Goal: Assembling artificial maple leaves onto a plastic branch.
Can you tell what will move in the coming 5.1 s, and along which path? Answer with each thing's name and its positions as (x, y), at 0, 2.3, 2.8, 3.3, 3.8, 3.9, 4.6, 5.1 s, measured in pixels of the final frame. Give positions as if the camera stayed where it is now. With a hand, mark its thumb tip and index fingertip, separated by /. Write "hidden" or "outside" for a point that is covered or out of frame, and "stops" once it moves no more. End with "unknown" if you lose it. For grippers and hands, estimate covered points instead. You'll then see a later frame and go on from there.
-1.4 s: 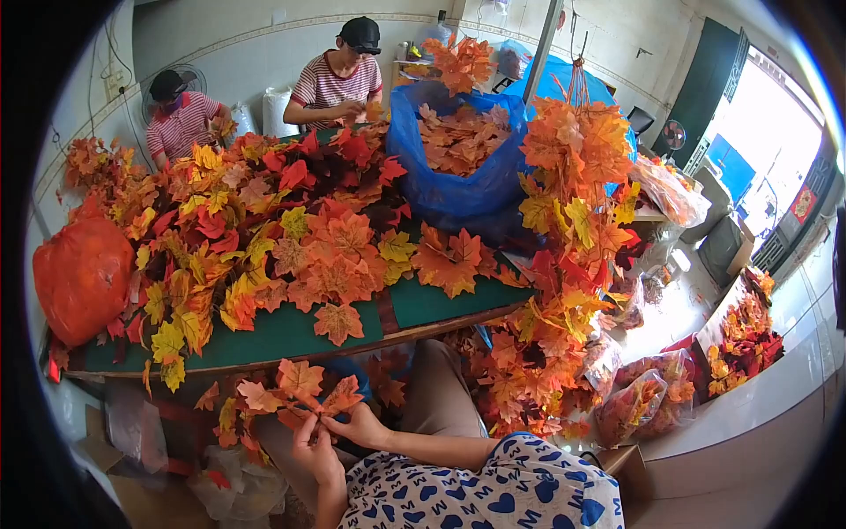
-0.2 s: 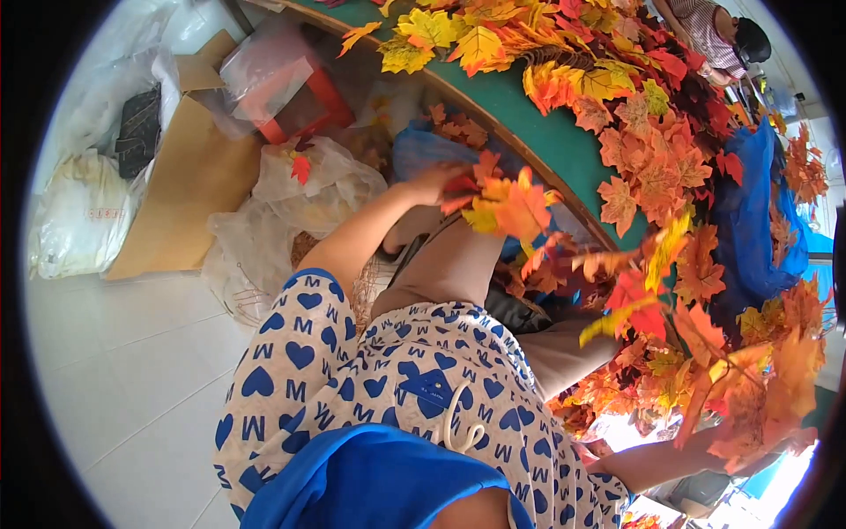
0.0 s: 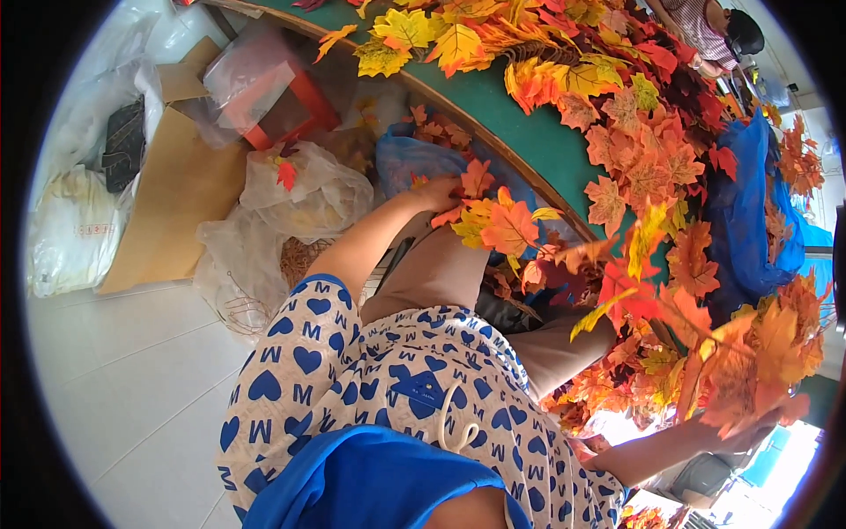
long autumn maple leaf garland: (628, 278) (682, 478) (773, 410) (798, 420) (779, 440) hidden hidden hidden
left hand: (461, 200)/(468, 185) (663, 409)/(666, 409) (617, 294)/(652, 279) (617, 287)/(653, 278) (618, 298)/(654, 280) (626, 316)/(666, 299) (332, 259)/(334, 252) (365, 312)/(364, 290)
right hand: (775, 400)/(775, 388) outside unknown

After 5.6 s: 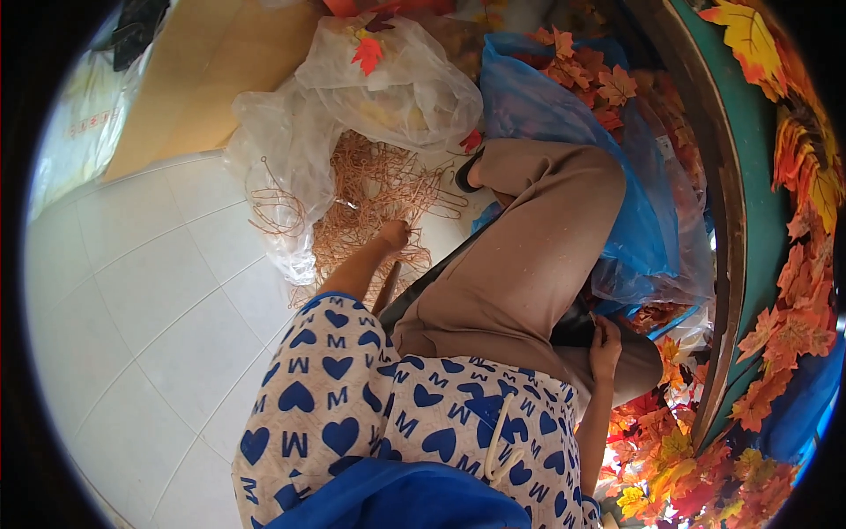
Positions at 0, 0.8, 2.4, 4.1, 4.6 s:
brown plastic branch with loop end: hidden (519, 289) hidden (656, 477) (587, 216)
left hand: (404, 234)/(403, 232) (455, 214)/(478, 214) (92, 128)/(103, 118) (84, 109)/(87, 97) (88, 160)/(80, 148)
right hand: (601, 327)/(602, 316) (598, 265)/(614, 224) (679, 485)/(689, 481) (715, 485)/(719, 480) (729, 474)/(736, 469)

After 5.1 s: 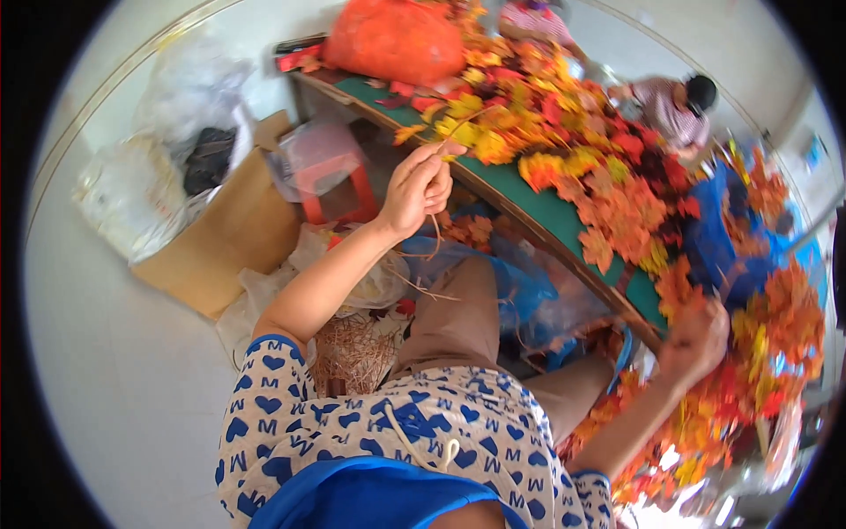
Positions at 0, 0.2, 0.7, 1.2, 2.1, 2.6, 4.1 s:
brown plastic branch with loop end: (434, 245) (571, 323) (565, 338) (549, 289) (563, 276) (556, 260) (610, 284)
small salmon-orange maple leaf sprig: (596, 247) (596, 247) (596, 247) (596, 247) (682, 253) (670, 279) (613, 268)
left hand: (434, 155)/(459, 152) (469, 213)/(484, 221) (523, 280)/(542, 268) (554, 273)/(557, 276) (558, 272)/(565, 278) (556, 256)/(565, 255) (611, 282)/(610, 285)
right hand: (721, 317)/(712, 298) (655, 297)/(638, 294) (626, 313)/(611, 317) (612, 286)/(606, 276) (668, 241)/(672, 240) (670, 295)/(664, 296) (619, 291)/(617, 286)

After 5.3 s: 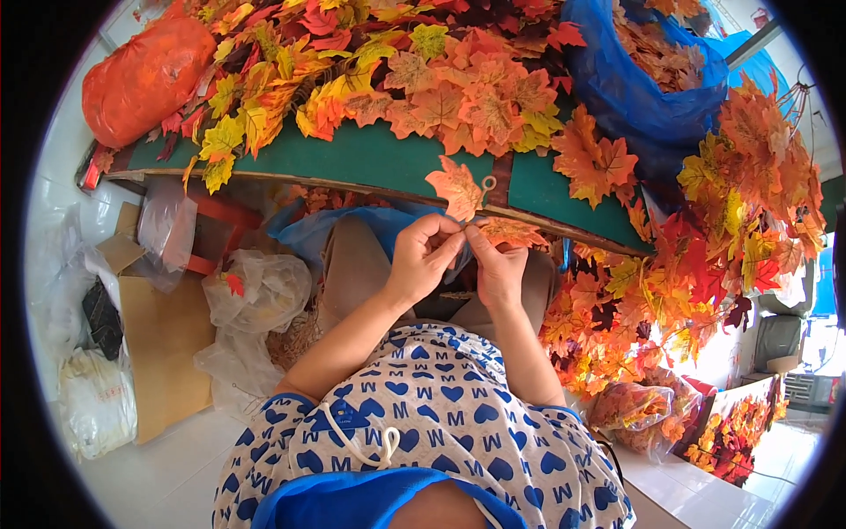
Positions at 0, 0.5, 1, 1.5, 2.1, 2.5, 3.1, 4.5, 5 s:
brown plastic branch with loop end: (465, 225) (426, 247) (426, 251) (393, 242) (410, 207) (413, 207) (429, 233) (414, 286) (399, 298)
small salmon-orange maple leaf sprig: (469, 201) (436, 215) (451, 211) (445, 222) (382, 145) (388, 145) (408, 170) (427, 252) hidden
yellow maple leaf sprig: hidden hidden hidden (556, 67) (457, 182) (451, 189) (473, 226) (429, 254) hidden
left hand: (462, 235)/(462, 237) (421, 247)/(431, 243) (420, 258)/(433, 245) (391, 246)/(393, 240) (407, 212)/(414, 213) (409, 215)/(415, 211) (419, 233)/(422, 228) (411, 291)/(413, 289) (405, 295)/(406, 289)
right hand: (474, 230)/(481, 223) (457, 106)/(479, 68) (530, 74)/(530, 64) (569, 77)/(573, 78) (445, 197)/(441, 197) (438, 208)/(440, 197) (439, 236)/(447, 223) (541, 215)/(545, 213) (537, 167)/(539, 166)

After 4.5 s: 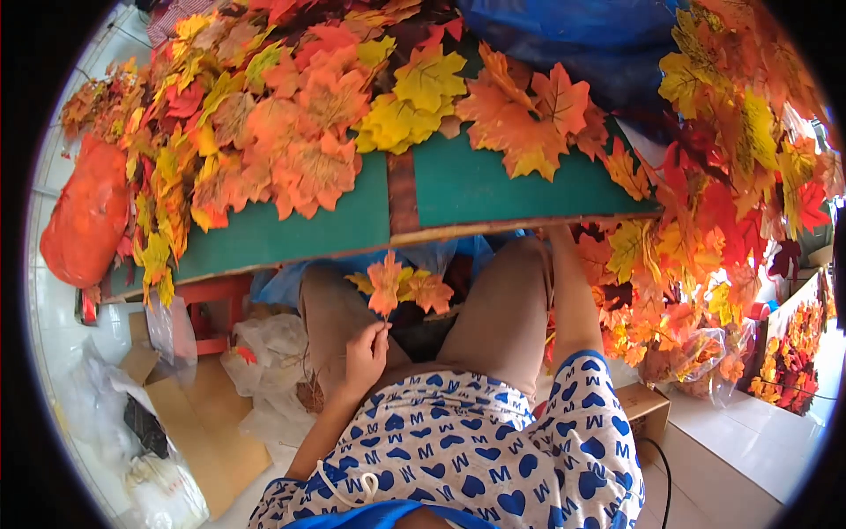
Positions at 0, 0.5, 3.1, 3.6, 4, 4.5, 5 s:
brown plastic branch with loop end: (385, 324) (377, 338) (380, 320) (357, 312) (337, 325) (262, 340) (191, 365)
small salmon-orange maple leaf sprig: (387, 283) hidden (414, 288) (359, 264) (332, 268) (212, 285) (128, 348)
yellow maple leaf sprig: (390, 284) hidden (368, 291) (346, 281) (330, 291) (266, 286) (161, 351)
bunch of large orange maple leaves: hidden hidden hidden (481, 300) (430, 40) (405, 60) (401, 64)
left hand: (382, 332)/(385, 327) (384, 332)/(382, 326) (382, 326)/(381, 321) (362, 320)/(364, 314) (338, 329)/(347, 325) (261, 368)/(266, 350) (209, 380)/(200, 360)
right hand: (507, 192)/(511, 187) (489, 133)/(492, 131) (547, 207)/(549, 206) (533, 309)/(527, 300) (470, 37)/(472, 37) (429, 26)/outside (418, 30)/(438, 32)

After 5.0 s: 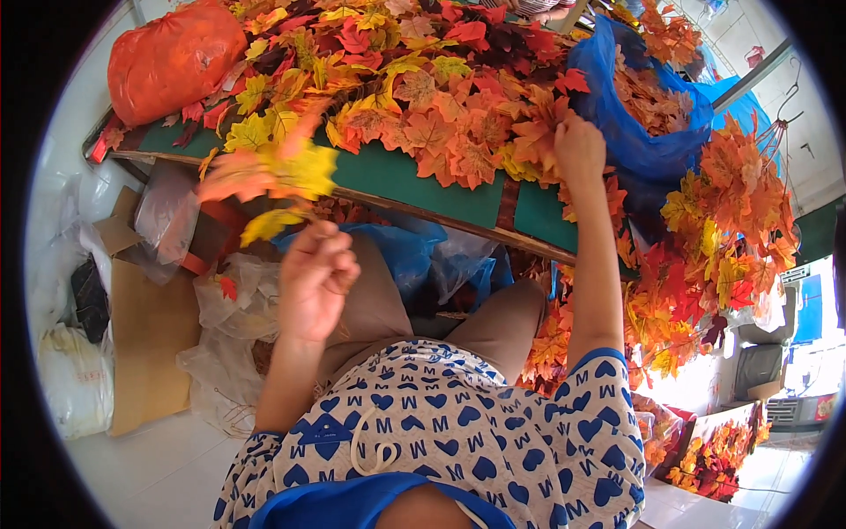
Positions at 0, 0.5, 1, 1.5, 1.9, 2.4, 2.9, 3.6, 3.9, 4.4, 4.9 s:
brown plastic branch with loop end: (317, 225) (410, 242) (418, 246) (414, 244) (429, 246) (441, 247) (451, 250) (451, 255) (450, 254) (446, 256) (422, 236)
small salmon-orange maple leaf sprig: (251, 169) (358, 178) (373, 170) (382, 180) (394, 180) (400, 169) (405, 170) (406, 173) (406, 171) (393, 193) (351, 171)
yellow maple leaf sprig: (291, 196) (387, 212) (396, 205) (398, 216) (411, 217) (407, 209) (405, 213) (404, 218) (405, 216) (397, 225) (358, 217)
bunch of large orange maple leaves: (542, 132) (562, 117) (549, 131) (547, 122) (539, 130) stops
large orange maple leaf sprig: (589, 198) (589, 198) (589, 198) (589, 198) (594, 198) (629, 165) (479, 224) (476, 230) (476, 229) (471, 236) (437, 201)
left hand: (329, 246)/(331, 226) (419, 262)/(423, 251) (420, 260)/(426, 238) (417, 259)/(422, 239) (432, 259)/(437, 242) (449, 263)/(448, 245) (456, 263)/(454, 248) (456, 264)/(452, 250) (456, 264)/(453, 250) (450, 267)/(447, 255) (414, 230)/(415, 227)
right hand: (562, 121)/(568, 127) (583, 98)/(578, 98) (581, 101)/(577, 102) (580, 102)/(583, 85) (584, 199)/(587, 189) (633, 190)/(635, 189) (481, 251)/(472, 248) (478, 254)/(467, 253) (477, 254)/(465, 253) (462, 261)/(459, 255) (436, 262)/(430, 246)

